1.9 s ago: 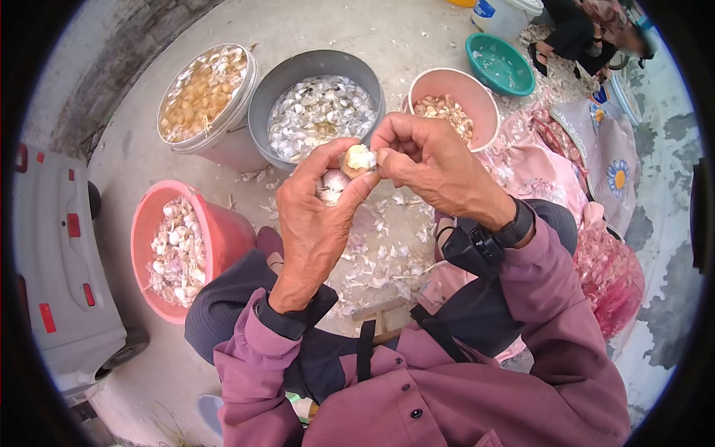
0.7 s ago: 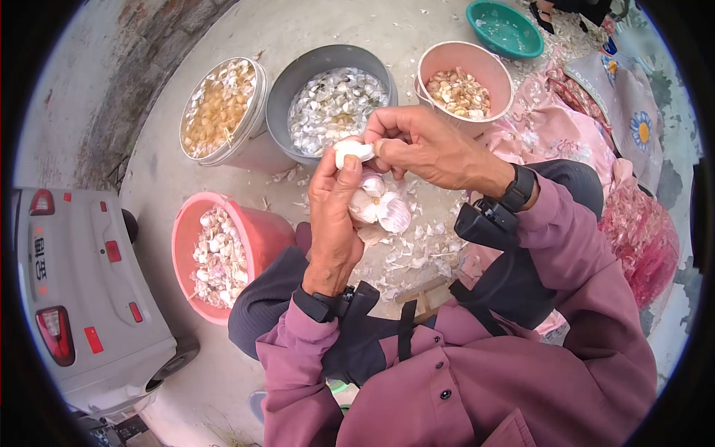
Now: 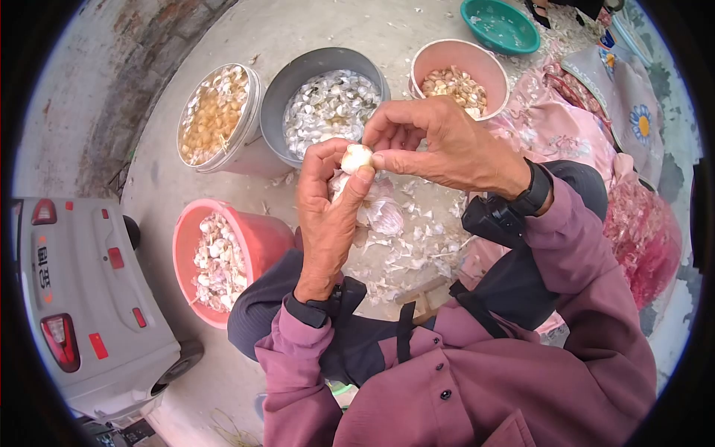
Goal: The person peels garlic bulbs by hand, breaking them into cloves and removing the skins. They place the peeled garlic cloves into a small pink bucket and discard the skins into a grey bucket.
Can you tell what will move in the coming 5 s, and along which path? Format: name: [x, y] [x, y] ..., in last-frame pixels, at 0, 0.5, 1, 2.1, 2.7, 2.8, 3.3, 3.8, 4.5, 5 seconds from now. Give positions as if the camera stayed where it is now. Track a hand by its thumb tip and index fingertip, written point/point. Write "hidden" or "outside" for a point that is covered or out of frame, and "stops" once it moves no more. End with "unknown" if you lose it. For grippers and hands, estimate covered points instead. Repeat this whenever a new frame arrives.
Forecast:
garlic bulb with papery skin: [369, 203] [348, 193] [341, 187] [345, 188] [364, 204] [364, 205] [342, 184] [351, 190] [375, 198] [346, 188]
right hand: [379, 161]/[377, 145] [384, 159]/[383, 149] [385, 151]/[380, 144] [386, 155]/[394, 150] [400, 139]/[408, 133] [387, 146]/[394, 139] [387, 155]/[384, 157] [387, 159]/[389, 155] [379, 154]/[378, 156] [370, 156]/[375, 150]

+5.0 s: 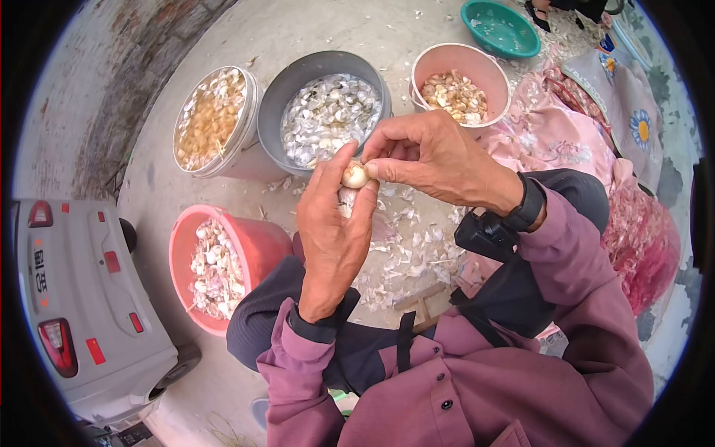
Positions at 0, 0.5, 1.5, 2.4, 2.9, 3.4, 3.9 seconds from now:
garlic bulb with papery skin: [347, 201] [348, 200] [348, 197] [351, 199] [349, 201] [352, 197] [385, 212]
pale peeled garlic clove: [355, 174] [368, 179] [358, 171] [356, 166] [360, 168] [363, 166] [390, 162]
left hand: [371, 182]/[355, 145] [368, 190]/[360, 150] [371, 184]/[357, 149] [371, 179]/[353, 138] [368, 180]/[356, 142] [376, 179]/[362, 149] [376, 175]/[374, 165]
right hand: [374, 169]/[379, 162] [388, 172]/[380, 162] [368, 173]/[373, 151] [381, 162]/[387, 177] [384, 164]/[387, 166] [391, 155]/[399, 151] [381, 181]/[377, 173]

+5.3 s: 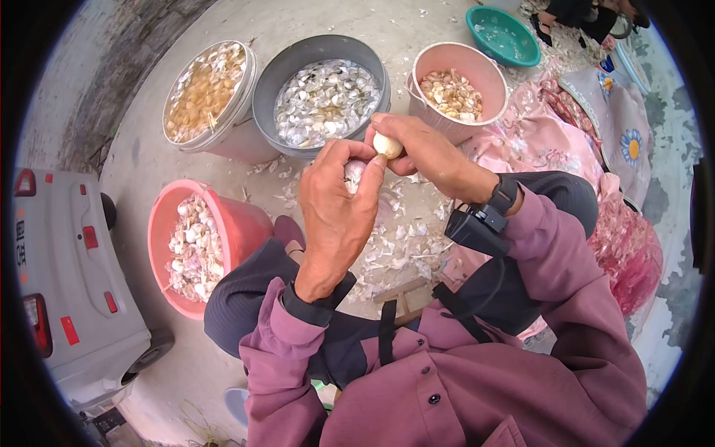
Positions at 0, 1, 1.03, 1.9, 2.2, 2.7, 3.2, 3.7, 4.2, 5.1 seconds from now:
garlic bulb with papery skin: [354, 175] [301, 164] [301, 164] [342, 169] [331, 169] [335, 170] [335, 173] [331, 170] [341, 172] [367, 157]
pale peeled garlic clove: [388, 144] [386, 153] [388, 149] [383, 149] [372, 140] [373, 137] [372, 140] [369, 142] [376, 145] hidden
left hand: [374, 163]/[368, 155] [316, 147]/[314, 147] [318, 148]/[314, 147] [362, 152]/[356, 150] [351, 151]/[344, 150] [353, 155]/[350, 145] [352, 156]/[349, 153] [357, 157]/[351, 152] [358, 157]/[354, 156] [340, 131]/[353, 129]
right hand: [381, 117]/[376, 148] [377, 115]/[370, 171] [378, 113]/[369, 169] [375, 118]/[375, 159] [376, 135]/[359, 147] [368, 135]/[371, 140] [368, 149]/[364, 138] [369, 161]/[362, 141] [378, 164]/[370, 137] [358, 170]/[386, 166]

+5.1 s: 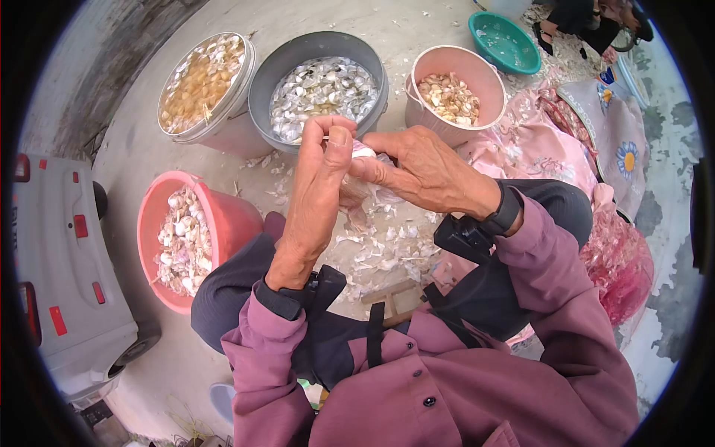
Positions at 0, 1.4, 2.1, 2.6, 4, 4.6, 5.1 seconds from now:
garlic bulb with papery skin: [362, 156] [350, 154] [353, 164] [339, 163] [355, 166] [326, 143] [331, 146]
pale peeled garlic clove: hidden hidden hidden hidden hidden [434, 150] [343, 63]
cream garlic clove: hidden hidden hidden hidden [372, 141] [418, 117] [334, 47]
left hand: [337, 128]/[349, 127] [378, 165]/[358, 132] [370, 177]/[355, 140] [354, 163]/[342, 138] [390, 165]/[362, 118] [363, 145]/[325, 118] [346, 168]/[328, 128]
right hand: [353, 169]/[381, 166] [360, 142]/[384, 151] [371, 142]/[369, 167] [387, 148]/[382, 145] [377, 108]/[361, 135] [425, 89]/[406, 127] [352, 37]/[342, 39]

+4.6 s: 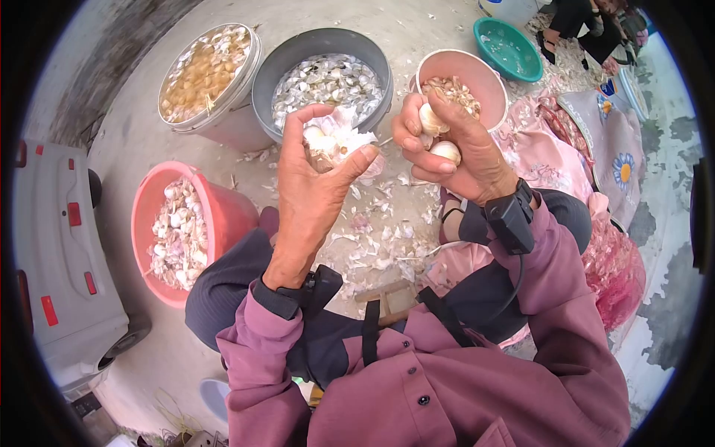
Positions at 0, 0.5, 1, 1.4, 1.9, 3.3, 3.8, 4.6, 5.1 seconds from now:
garlic bulb with papery skin: [336, 140] [339, 143] [322, 160] [338, 166] [321, 162] [365, 141] [347, 129] [375, 170] [372, 186]
pale peeled garlic clove: [446, 153] [356, 60] [352, 120] [347, 128] [374, 85] hidden hidden hidden hidden
cream garlic clove: [431, 120] [347, 44] [340, 102] [343, 106] [362, 55] hidden hidden hidden hidden
left hand: [374, 144]/[336, 115] [353, 166]/[337, 125] [351, 146]/[338, 143] [362, 147]/[348, 153] [341, 148]/[337, 156] [384, 155]/[371, 125] [333, 130]/[326, 102] [406, 185]/[376, 122] [405, 197]/[382, 133]
right hand: [440, 93]/[419, 129] [367, 36]/[356, 37] [362, 90]/[343, 92] [360, 113]/[349, 95] [371, 59]/[368, 47] [382, 152]/[400, 138] [388, 173]/[398, 165] [378, 173]/[386, 151] [372, 172]/[366, 156]

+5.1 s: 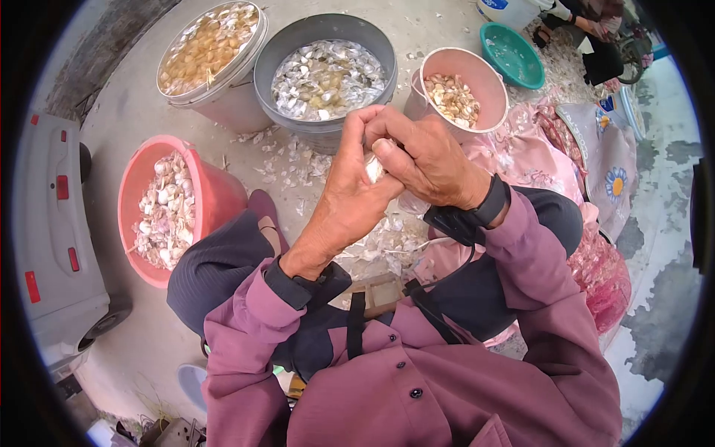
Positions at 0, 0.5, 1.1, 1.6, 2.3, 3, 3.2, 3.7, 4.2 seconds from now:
garlic bulb with papery skin: [375, 167] [381, 156] [363, 144] [384, 163] [373, 157] [378, 159] [381, 159] [372, 164] [357, 150]
white garlic clove: hidden [394, 147] [410, 144] [438, 129] hidden hidden hidden hidden [425, 152]
left hand: [408, 181]/[390, 115] [409, 169]/[381, 109] [377, 149]/[361, 123] [390, 170]/[379, 97] [400, 159]/[387, 156] [400, 157]/[378, 157] [413, 156]/[389, 153] [406, 162]/[398, 146] [388, 144]/[379, 140]
right hand: [378, 152]/[372, 136] [388, 113]/[383, 127] [408, 140]/[399, 150] [403, 113]/[401, 117] [396, 147]/[393, 132] [403, 119]/[395, 127] [396, 106]/[394, 132] [397, 119]/[384, 141] [409, 134]/[374, 112]

